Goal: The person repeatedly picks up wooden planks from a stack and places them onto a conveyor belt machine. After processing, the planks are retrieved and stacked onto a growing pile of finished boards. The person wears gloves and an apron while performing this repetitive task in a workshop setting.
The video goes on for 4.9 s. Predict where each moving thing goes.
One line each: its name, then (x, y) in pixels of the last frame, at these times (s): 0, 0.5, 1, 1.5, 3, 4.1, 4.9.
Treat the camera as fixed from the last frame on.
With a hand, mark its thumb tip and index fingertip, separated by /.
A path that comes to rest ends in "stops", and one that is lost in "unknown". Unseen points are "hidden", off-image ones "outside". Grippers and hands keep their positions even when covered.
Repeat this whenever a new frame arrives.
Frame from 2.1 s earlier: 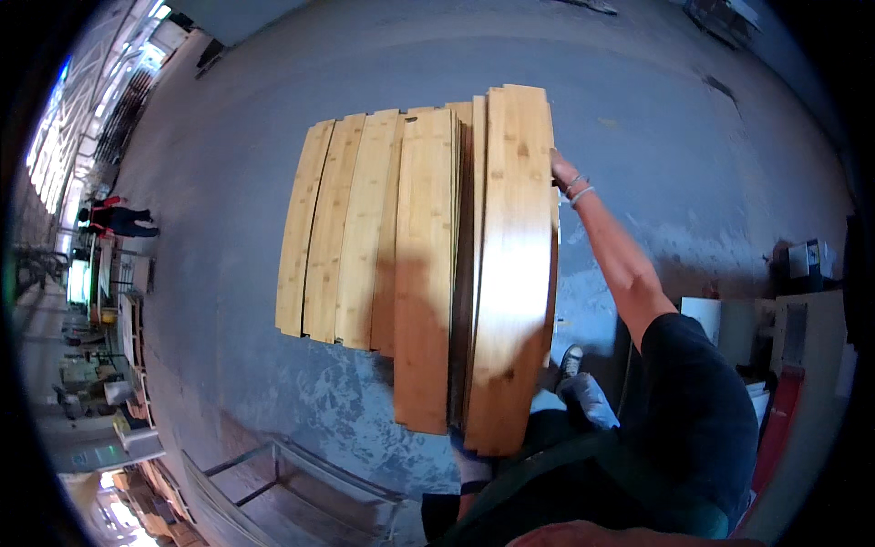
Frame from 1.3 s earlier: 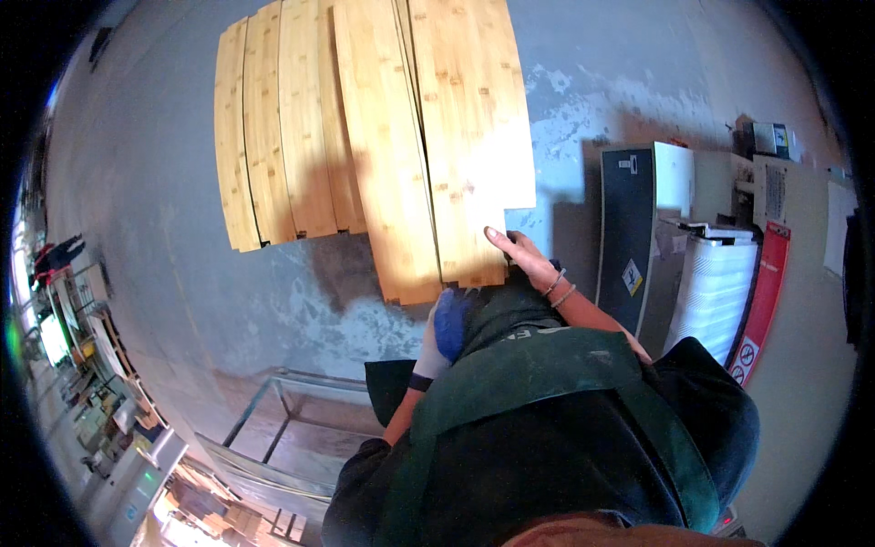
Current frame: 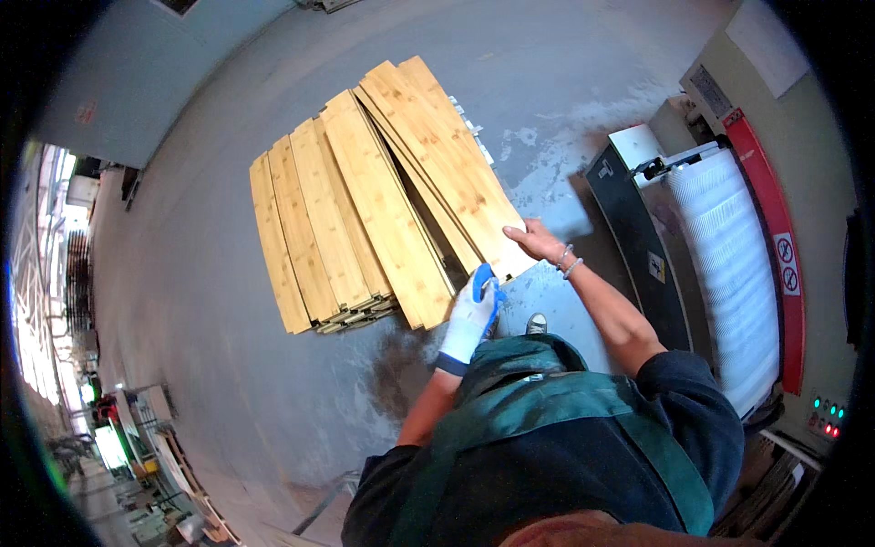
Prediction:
bamboo plank: (444, 157) (556, 228) (697, 347) (706, 350) (773, 285) stops
bamboo plank: (435, 196) (502, 218) (673, 247) (648, 265) (742, 209) stops
bamboo plank: hidden hidden hidden hidden (446, 178) (497, 243) (674, 354)
left hand: (496, 282)/(491, 270) (506, 257)/(532, 257) (621, 310)/(624, 326) (586, 310)/(577, 314) (495, 309)/(488, 290) (459, 246)/(490, 247) (645, 319)/(654, 335)
right hand: (504, 233)/(511, 232) (561, 331)/(563, 334) (588, 371)/(596, 369) (604, 388)/(600, 377) (595, 322)/(586, 327) (561, 344)/(570, 340) (576, 428)/(579, 430)

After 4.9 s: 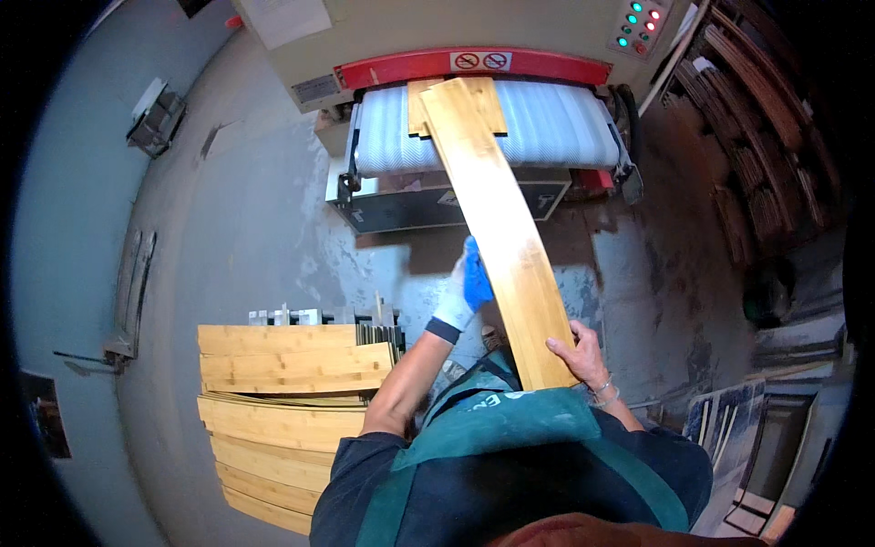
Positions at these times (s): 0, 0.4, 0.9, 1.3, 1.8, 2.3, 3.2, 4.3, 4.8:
bamboo plank: (499, 226) (543, 229) (553, 206) (577, 210) (572, 184) (545, 168) (524, 92) stops
bamboo plank: hidden (513, 243) (504, 256) (509, 220) (492, 195) (495, 184) (480, 92) stops
bamboo plank: hidden hidden hidden hidden hidden (300, 370) (300, 370) (315, 360) (344, 342)
left hand: (469, 240)/(493, 232) (523, 331)/(528, 311) (502, 315)/(503, 313) (501, 309)/(505, 325) (478, 281)/(480, 291) (484, 228)/(493, 248) (445, 373)/(428, 365) (390, 397)/(390, 381) (351, 385)/(369, 367)
right hand: (549, 341)/(556, 336) (556, 338)/(557, 331) (567, 304)/(558, 301) (586, 310)/(576, 308) (579, 272)/(569, 272) (583, 236)/(572, 234) (515, 262)/(512, 272) (398, 330)/(407, 324) (438, 365)/(437, 359)

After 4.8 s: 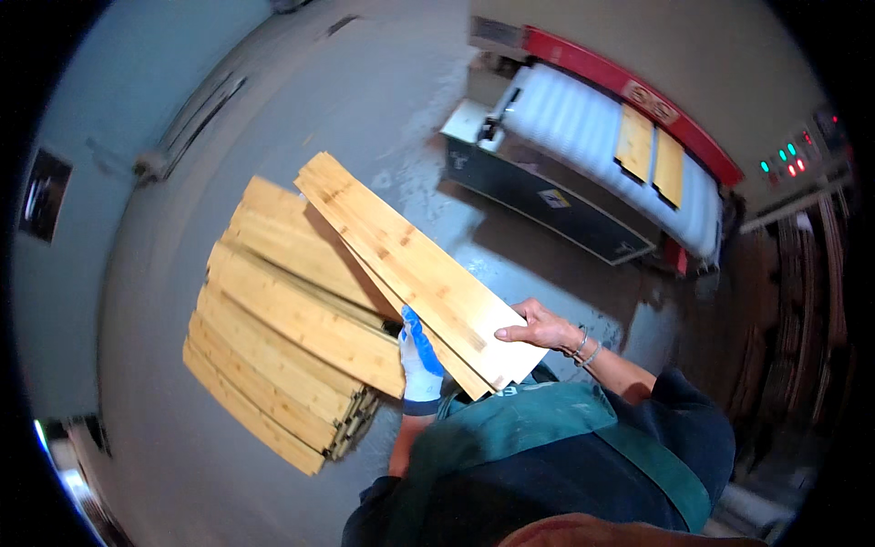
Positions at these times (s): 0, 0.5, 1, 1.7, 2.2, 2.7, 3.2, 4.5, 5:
bamboo plank: (424, 267) (595, 251) (618, 276) (620, 227) (616, 205) (615, 196) (638, 126) stops
bamboo plank: (410, 304) (518, 233) (539, 239) (538, 195) (537, 184) (556, 176) (591, 101) stops
bamboo plank: hidden hidden hidden hidden hidden hidden (346, 264) (410, 290) (562, 242)
bamboo plank: hidden hidden hidden hidden hidden hidden hidden (417, 324) (535, 274)
left hand: (406, 310)/(425, 302) (504, 276)/(498, 295) (515, 274)/(501, 294) (516, 218)/(508, 240) (524, 198)/(519, 210) (533, 174)/(534, 191) (483, 311)/(484, 301) (420, 317)/(449, 297) (510, 262)/(528, 254)
right hand: (499, 335)/(494, 329) (575, 364)/(571, 351) (581, 375)/(576, 364) (584, 315)/(578, 307) (592, 283)/(583, 277) (620, 266)/(608, 257) (587, 261)/(574, 262) (537, 319)/(530, 309) (576, 352)/(575, 333)

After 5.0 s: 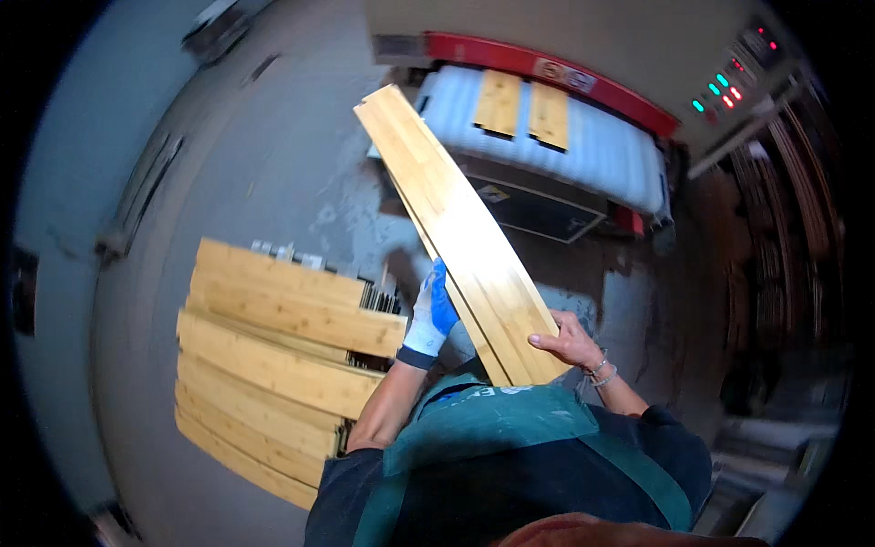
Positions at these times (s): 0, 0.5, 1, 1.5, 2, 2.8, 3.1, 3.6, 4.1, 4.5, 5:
bamboo plank: (465, 232) (589, 244) (637, 234) (647, 237) (648, 203) (605, 171) (591, 172) (589, 142) stops
bamboo plank: (448, 271) (539, 260) (564, 234) (574, 220) (562, 193) (551, 173) (541, 163) (543, 126) stops
bamboo plank: hidden hidden hidden hidden hidden (306, 307) (306, 307) (286, 310) (304, 317) (350, 315) (479, 238)
bamboo plank: hidden hidden hidden hidden hidden hidden hidden hidden (358, 336) (394, 304) (454, 252)
left hand: (441, 266)/(460, 254) (513, 308)/(522, 295) (509, 314)/(507, 315) (509, 304)/(515, 316) (506, 275)/(507, 285) (518, 253)/(518, 215) (497, 222)/(518, 228) (403, 338)/(415, 324) (396, 347)/(422, 334) (366, 337)/(393, 314) (436, 268)/(474, 268)
right hand: (531, 339)/(528, 320) (550, 341)/(548, 331) (595, 331)/(588, 325) (593, 332)/(585, 326) (596, 296)/(587, 291) (625, 261)/(605, 255) (616, 249)/(599, 246) (377, 330)/(386, 318) (423, 307)/(420, 303) (467, 351)/(474, 330) (503, 355)/(512, 340)

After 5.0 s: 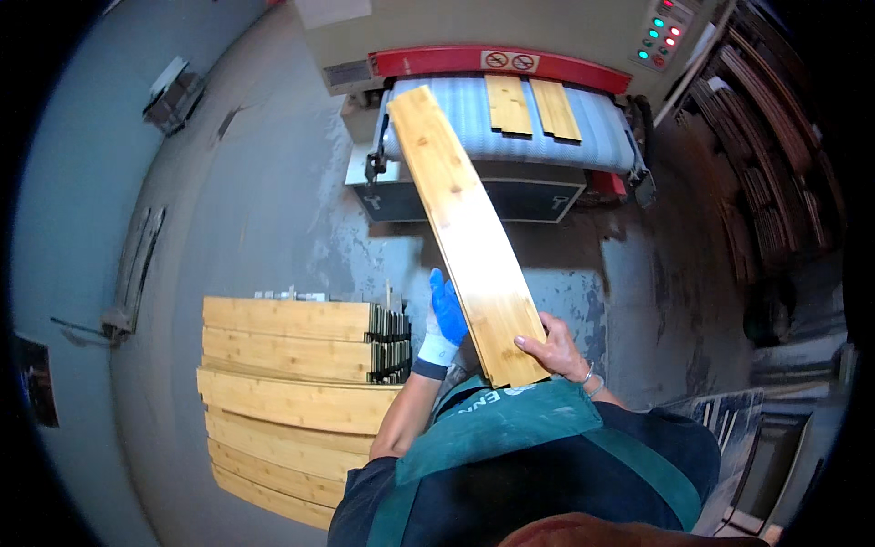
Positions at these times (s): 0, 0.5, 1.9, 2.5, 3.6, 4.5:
bamboo plank: (468, 232) (497, 225) (525, 180) (516, 167) (512, 98) (512, 98)
bamboo plank: (448, 253) (466, 265) (449, 192) (463, 170) (462, 99) (462, 99)
bamboo plank: (294, 401) (294, 401) (294, 401) (294, 401) (300, 412) (366, 375)
left hand: (435, 274)/(471, 265) (477, 355)/(478, 321) (432, 284)/(434, 287) (431, 230)/(448, 243) (364, 426)/(368, 432) (343, 402)/(356, 375)
right hand: (518, 340)/(523, 325) (511, 325)/(506, 321) (533, 261)/(523, 261) (541, 222)/(527, 223) (382, 403)/(388, 378) (454, 360)/(457, 339)

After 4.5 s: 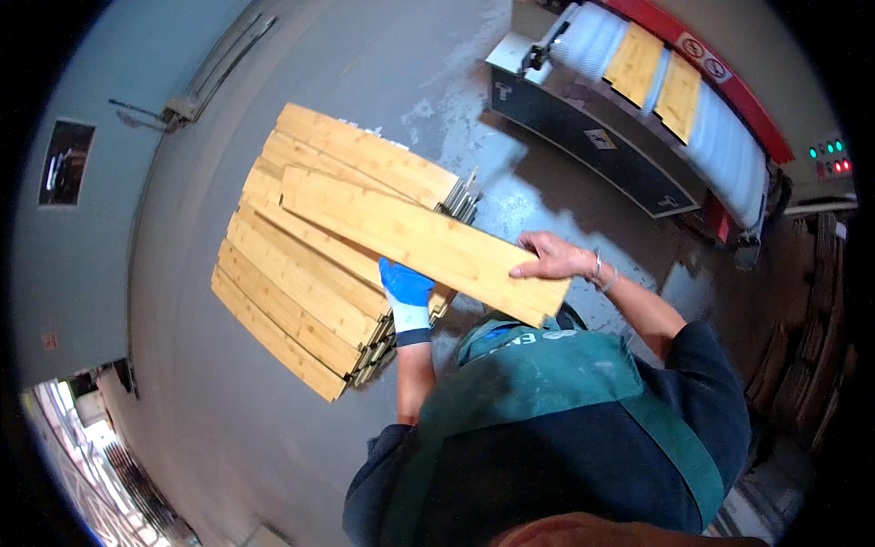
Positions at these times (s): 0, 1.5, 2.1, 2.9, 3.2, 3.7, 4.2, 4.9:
bamboo plank: (424, 243) (701, 234) (753, 262) (746, 225) (737, 212) (705, 180) stops
bamboo plank: hidden (693, 252) (726, 227) (697, 182) (697, 175) (667, 141) stops
bamboo plank: hidden (353, 237) (353, 237) (353, 237) (353, 237) (353, 237) (331, 244) (380, 249)
left hand: (383, 257)/(408, 238) (577, 306)/(599, 277) (590, 278)/(615, 260) (590, 240)/(611, 217) (627, 223)/(628, 209) (535, 224)/(543, 221) (395, 291)/(386, 292) (378, 266)/(400, 244)
right hand: (513, 276)/(524, 259) (626, 305)/(620, 297) (666, 314)/(661, 305) (681, 276)/(673, 268) (701, 275)/(689, 262) (668, 256)/(656, 249) (421, 271)/(439, 261) (469, 292)/(475, 280)

